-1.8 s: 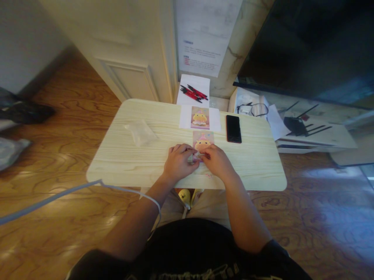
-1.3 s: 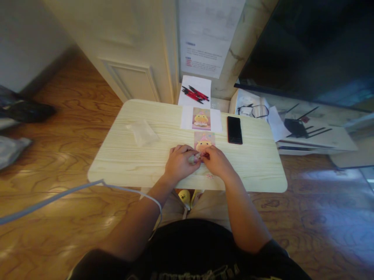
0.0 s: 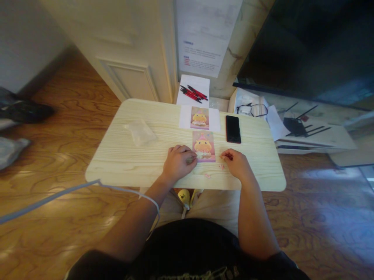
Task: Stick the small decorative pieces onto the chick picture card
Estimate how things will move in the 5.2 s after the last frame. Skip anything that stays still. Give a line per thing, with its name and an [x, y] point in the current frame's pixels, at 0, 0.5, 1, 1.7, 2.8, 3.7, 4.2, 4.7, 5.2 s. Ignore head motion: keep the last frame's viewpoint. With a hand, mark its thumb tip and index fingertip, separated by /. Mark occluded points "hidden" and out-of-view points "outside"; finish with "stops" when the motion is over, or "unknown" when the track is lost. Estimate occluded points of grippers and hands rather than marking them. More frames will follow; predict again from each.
small pastel decorative piece: hidden [219, 159] [218, 157] [213, 158] [204, 154] [205, 156] [220, 157] [209, 152] [208, 152]
left hand: [196, 159]/[196, 157] [197, 160]/[197, 153] [199, 164]/[202, 157] [202, 174]/[209, 162] [201, 173]/[207, 162] [202, 172]/[208, 162] [203, 174]/[211, 158] stops
right hand: [224, 157]/[222, 157] [223, 158]/[219, 157] [224, 158]/[220, 157] [214, 157]/[222, 155] [206, 156]/[203, 158] [208, 156]/[206, 157] [224, 153]/[221, 152] [212, 153]/[207, 152] [210, 153]/[207, 153]

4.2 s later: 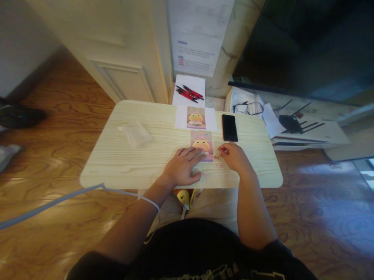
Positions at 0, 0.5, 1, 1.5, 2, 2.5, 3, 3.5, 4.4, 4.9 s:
small pastel decorative piece: [217, 156] [206, 152] [205, 152] [217, 156] hidden hidden hidden hidden hidden hidden
small pink decorative piece: hidden hidden hidden hidden [204, 173] [205, 172] [201, 157] [197, 156] [203, 154] [202, 155]
left hand: [201, 174]/[208, 157] [200, 173]/[207, 158] [200, 173]/[206, 158] [192, 159]/[196, 150] [193, 159]/[196, 151] [193, 161]/[197, 151] stops
right hand: [221, 152]/[218, 151] [209, 152]/[204, 152] [207, 152]/[204, 152] [221, 159]/[217, 156] [226, 166]/[225, 165] [207, 176]/[206, 175] [205, 159]/[201, 159] [202, 156]/[196, 157] [208, 157]/[202, 154] [205, 157]/[200, 153]

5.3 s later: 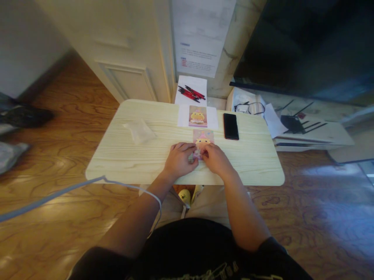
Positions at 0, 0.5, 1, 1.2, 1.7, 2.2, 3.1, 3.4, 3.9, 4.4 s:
small pink decorative piece: [200, 154] [210, 148] [208, 151] [209, 151] [209, 164] hidden hidden hidden hidden hidden
right hand: [204, 155]/[201, 154] [213, 149]/[209, 145] [209, 153]/[206, 151] [211, 152]/[208, 150] [212, 167]/[211, 166] [215, 159]/[211, 154] [216, 162]/[210, 159] [216, 163]/[209, 159] [216, 163]/[209, 158] [219, 163]/[213, 160]

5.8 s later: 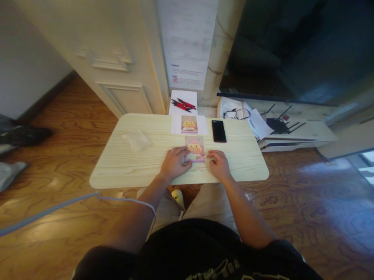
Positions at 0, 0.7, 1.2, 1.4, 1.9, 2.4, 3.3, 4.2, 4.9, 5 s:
small pink and white decorative piece: [208, 158] [207, 156] [205, 156] [205, 156] [207, 157] [207, 156] [207, 156] [193, 156] stops
left hand: [190, 162]/[191, 153] [194, 162]/[194, 148] [197, 158]/[190, 141] [198, 158]/[191, 140] [187, 151]/[187, 143] [190, 157]/[191, 147] [187, 153]/[191, 148] [197, 161]/[197, 154] stops
right hand: [214, 162]/[208, 158] [212, 160]/[205, 155] [209, 158]/[202, 154] [209, 158]/[203, 154] [212, 158]/[207, 155] [211, 158]/[207, 156] [212, 158]/[207, 156] [199, 158]/[193, 161] stops

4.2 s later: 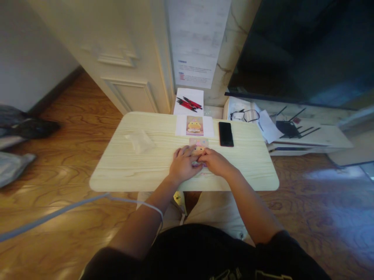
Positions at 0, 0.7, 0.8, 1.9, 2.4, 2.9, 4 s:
small pink and white decorative piece: [198, 160] [199, 159] [200, 159] [205, 156] [206, 161] [207, 158] [210, 159]
right hand: [204, 163]/[198, 165] [206, 162]/[201, 165] [206, 162]/[200, 165] [211, 157]/[206, 159] [208, 160]/[210, 162] [205, 160]/[205, 161] [209, 159]/[212, 159]

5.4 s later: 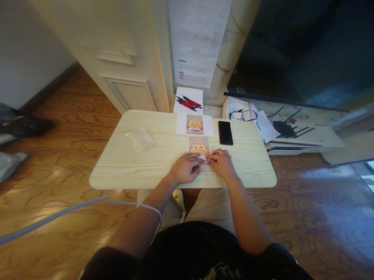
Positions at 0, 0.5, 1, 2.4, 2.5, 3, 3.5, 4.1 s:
small pink decorative piece: hidden hidden hidden [219, 156] [208, 156] [205, 158] [224, 161] [214, 161]
left hand: [200, 169]/[204, 168] [200, 169]/[203, 169] [200, 169]/[202, 170] [200, 161]/[198, 162] [200, 161]/[199, 162] [201, 161]/[201, 161] [187, 158]/[187, 158] [197, 163]/[198, 161]
right hand: [209, 159]/[206, 158] [209, 158]/[208, 156] [209, 158]/[207, 156] [220, 156]/[219, 155] [211, 158]/[209, 156] [203, 159]/[202, 160] [225, 161]/[225, 164] [215, 162]/[213, 162]

